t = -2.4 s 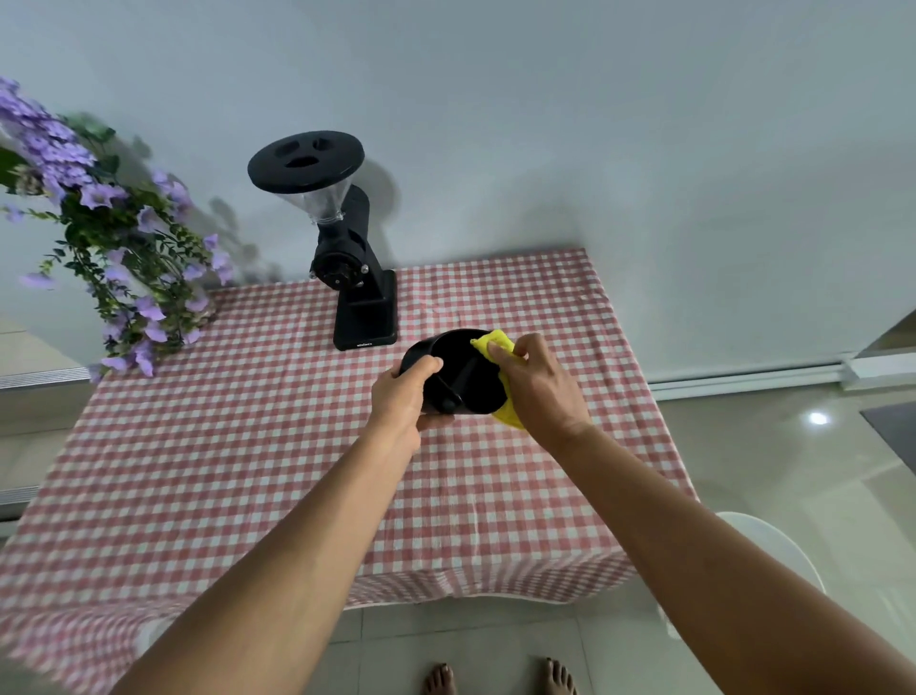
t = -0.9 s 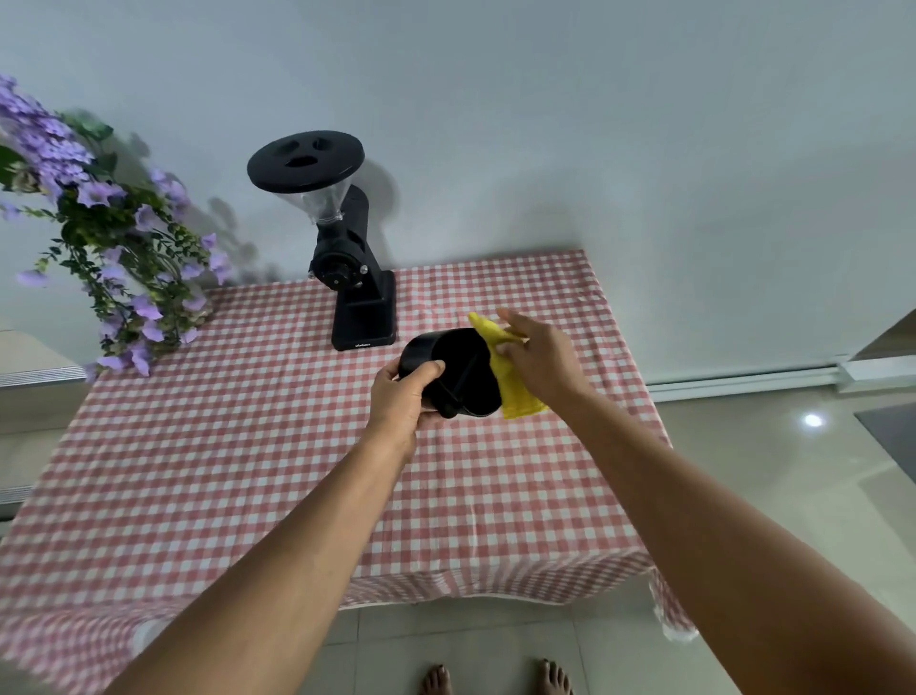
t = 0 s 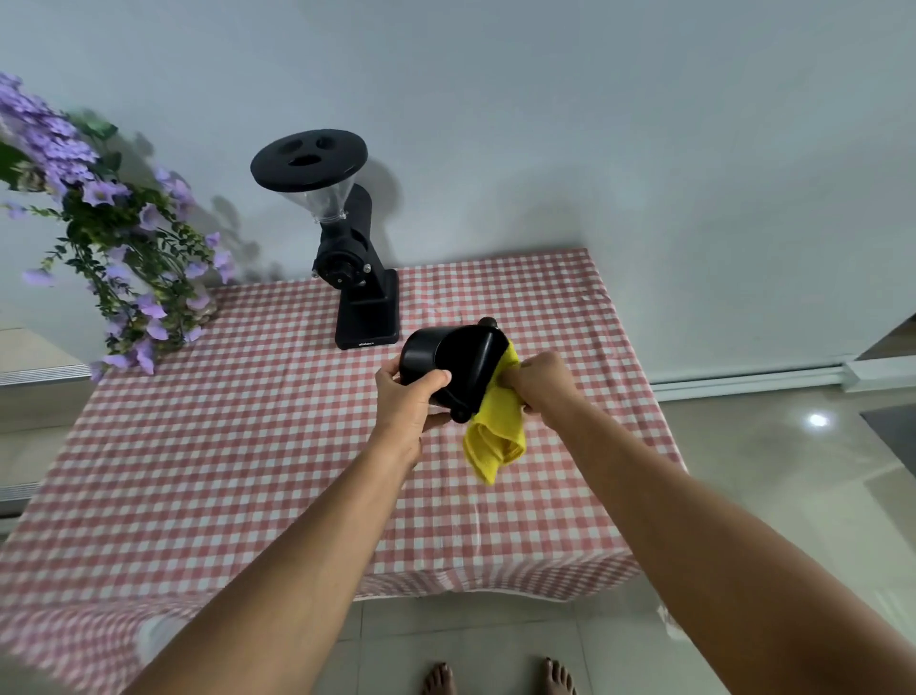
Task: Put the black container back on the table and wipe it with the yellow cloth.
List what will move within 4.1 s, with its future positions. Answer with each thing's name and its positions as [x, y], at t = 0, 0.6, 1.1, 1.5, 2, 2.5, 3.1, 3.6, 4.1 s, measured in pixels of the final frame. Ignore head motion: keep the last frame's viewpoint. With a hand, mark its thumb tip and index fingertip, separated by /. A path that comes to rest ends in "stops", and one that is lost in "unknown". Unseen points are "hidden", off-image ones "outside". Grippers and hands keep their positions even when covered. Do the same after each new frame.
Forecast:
black round container: [452, 368] [470, 391] [470, 396] [471, 399] [462, 372] [458, 367] [471, 403] [478, 419] [480, 421]
yellow cloth: [495, 423] [483, 354] [463, 353] [473, 353] [500, 402] [496, 387] [511, 407] [523, 425] [558, 385]
left hand: [449, 376]/[419, 363] [468, 362]/[460, 348] [470, 366]/[462, 357] [473, 372]/[463, 363] [457, 362]/[431, 342] [454, 357]/[446, 348] [459, 390]/[455, 390] [457, 403]/[450, 397] [486, 366]/[471, 331]
right hand: [510, 382]/[514, 389] [485, 343]/[483, 330] [470, 351]/[467, 340] [483, 345]/[476, 339] [510, 355]/[516, 374] [510, 345]/[507, 366] [510, 365]/[516, 389] [537, 390]/[537, 393] [585, 374]/[570, 363]

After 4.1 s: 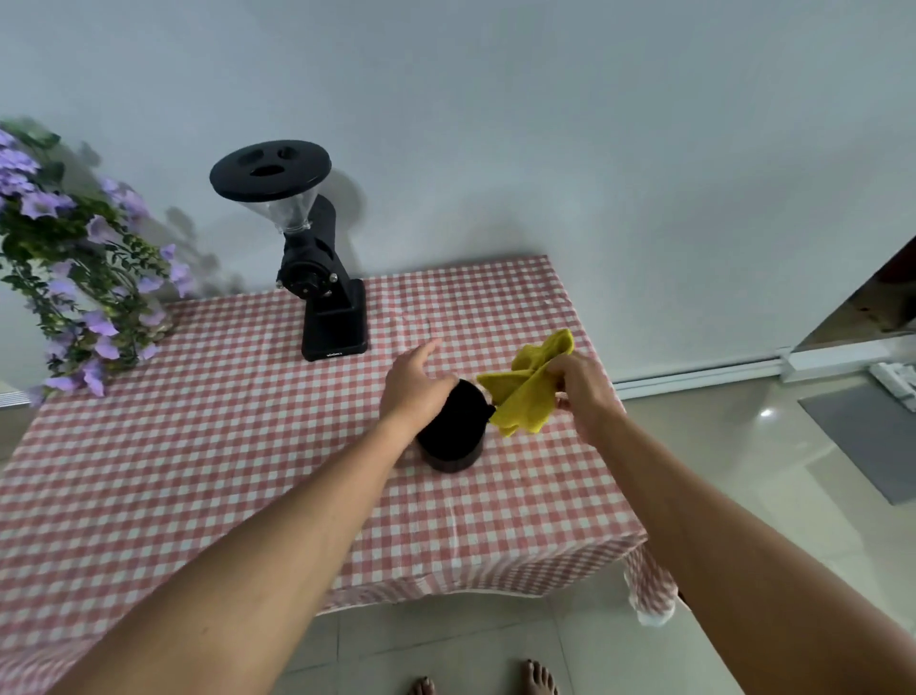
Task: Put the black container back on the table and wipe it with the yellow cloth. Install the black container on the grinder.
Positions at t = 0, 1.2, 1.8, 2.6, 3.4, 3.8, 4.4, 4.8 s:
yellow cloth: [525, 384] [660, 387] [599, 387] [608, 411] [602, 464] stops
left hand: [456, 370]/[439, 336] [616, 359]/[616, 361] [592, 352]/[590, 347] [575, 385]/[578, 370] [555, 429]/[559, 421] [546, 414]/[547, 406] [425, 369]/[430, 359] [411, 418]/[411, 410]
right hand: [550, 372]/[536, 363] [684, 325]/[678, 302] [651, 374]/[653, 371] [657, 403]/[666, 394] [622, 416]/[614, 410] [625, 404]/[613, 388] [505, 379]/[504, 392] [477, 403]/[474, 399]

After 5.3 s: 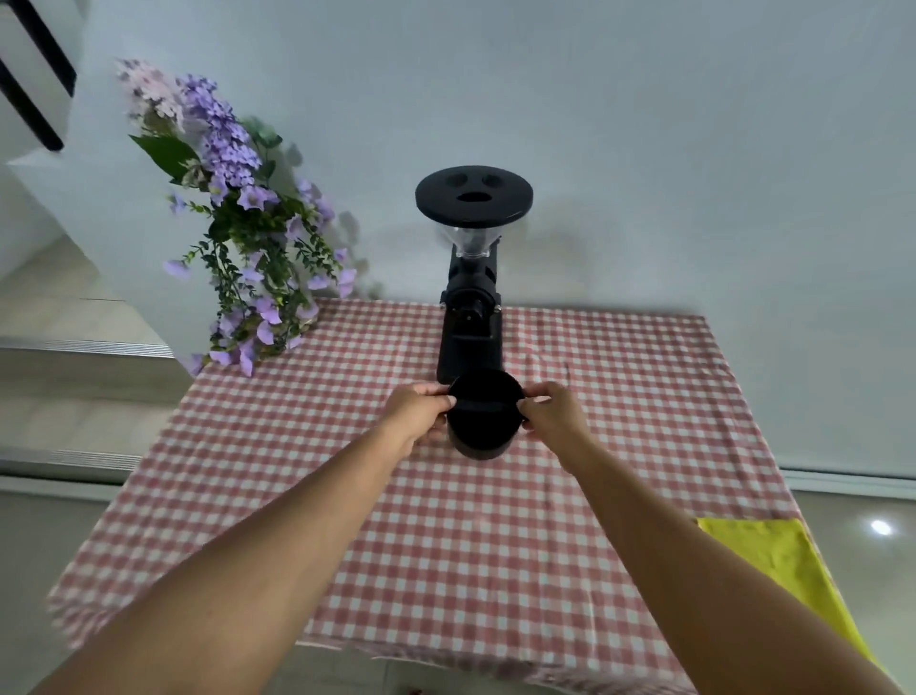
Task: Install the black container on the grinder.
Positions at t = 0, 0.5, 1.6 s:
black round container: [484, 413] [462, 388] [463, 392]
left hand: [450, 404]/[451, 390] [430, 382]/[427, 367] [432, 475]/[414, 442]
right hand: [523, 404]/[524, 395] [503, 377]/[499, 370] [508, 477]/[531, 444]

